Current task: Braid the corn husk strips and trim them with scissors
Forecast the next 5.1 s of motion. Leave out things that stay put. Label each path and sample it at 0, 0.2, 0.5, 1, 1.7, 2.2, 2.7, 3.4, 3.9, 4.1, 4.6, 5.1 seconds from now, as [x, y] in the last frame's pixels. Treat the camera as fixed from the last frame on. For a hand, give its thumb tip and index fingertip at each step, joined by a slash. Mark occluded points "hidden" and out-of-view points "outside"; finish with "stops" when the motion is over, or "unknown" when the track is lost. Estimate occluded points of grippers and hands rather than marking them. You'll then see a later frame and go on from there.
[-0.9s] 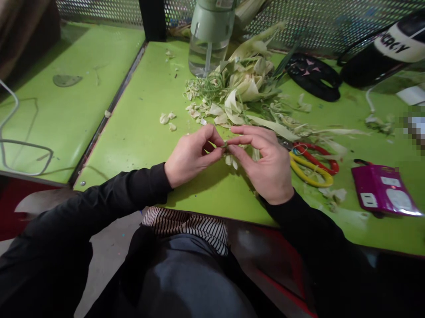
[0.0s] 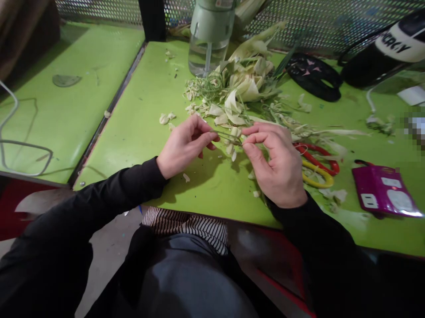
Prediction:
braided corn husk strip: [230, 140] [229, 140] [242, 141] [247, 139] [239, 137] [246, 138] [247, 139] [252, 140] [242, 149] [249, 149] [255, 157] [253, 151]
left hand: [216, 135]/[210, 135] [213, 133]/[207, 133] [237, 138]/[223, 136] [238, 123]/[232, 122] [225, 120]/[227, 122] [233, 124]/[231, 127] [236, 125]/[231, 130] [254, 149]/[252, 133] [233, 145]/[235, 142] [239, 149]/[242, 138] [253, 159]/[248, 158] [251, 154]/[244, 151]
right hand: [243, 146]/[241, 147] [243, 145]/[243, 147] [253, 137]/[249, 143] [244, 143]/[246, 144] [241, 146]/[244, 135] [253, 140]/[252, 145] [255, 145]/[249, 145] [262, 133]/[257, 138] [304, 146]/[311, 147] [302, 168]/[303, 161] [264, 150]/[252, 150] [256, 138]/[250, 132]

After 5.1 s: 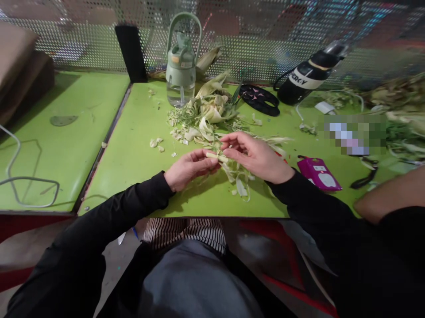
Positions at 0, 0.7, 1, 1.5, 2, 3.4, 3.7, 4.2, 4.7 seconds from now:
braided corn husk strip: [221, 160] [216, 160] [215, 163] [215, 162] [214, 162] [211, 162] [213, 160] [214, 158] [211, 154]
red and yellow scissors: [279, 155] [279, 155] [279, 155] [279, 155] [279, 155] hidden [258, 158] [275, 157] [272, 167]
left hand: [220, 162]/[216, 160] [215, 157]/[210, 154] [213, 156]/[209, 158] [213, 161]/[208, 160] [210, 160]/[212, 162] [212, 159]/[209, 159] [213, 158]/[210, 157] [214, 155]/[208, 157] [211, 151]/[204, 154]
right hand: [221, 151]/[218, 146] [221, 159]/[220, 157] [221, 159]/[219, 161] [219, 160]/[222, 158] [220, 161]/[220, 163] [242, 155]/[242, 153] [267, 166]/[266, 159] [281, 164]/[280, 159] [261, 180]/[263, 166]

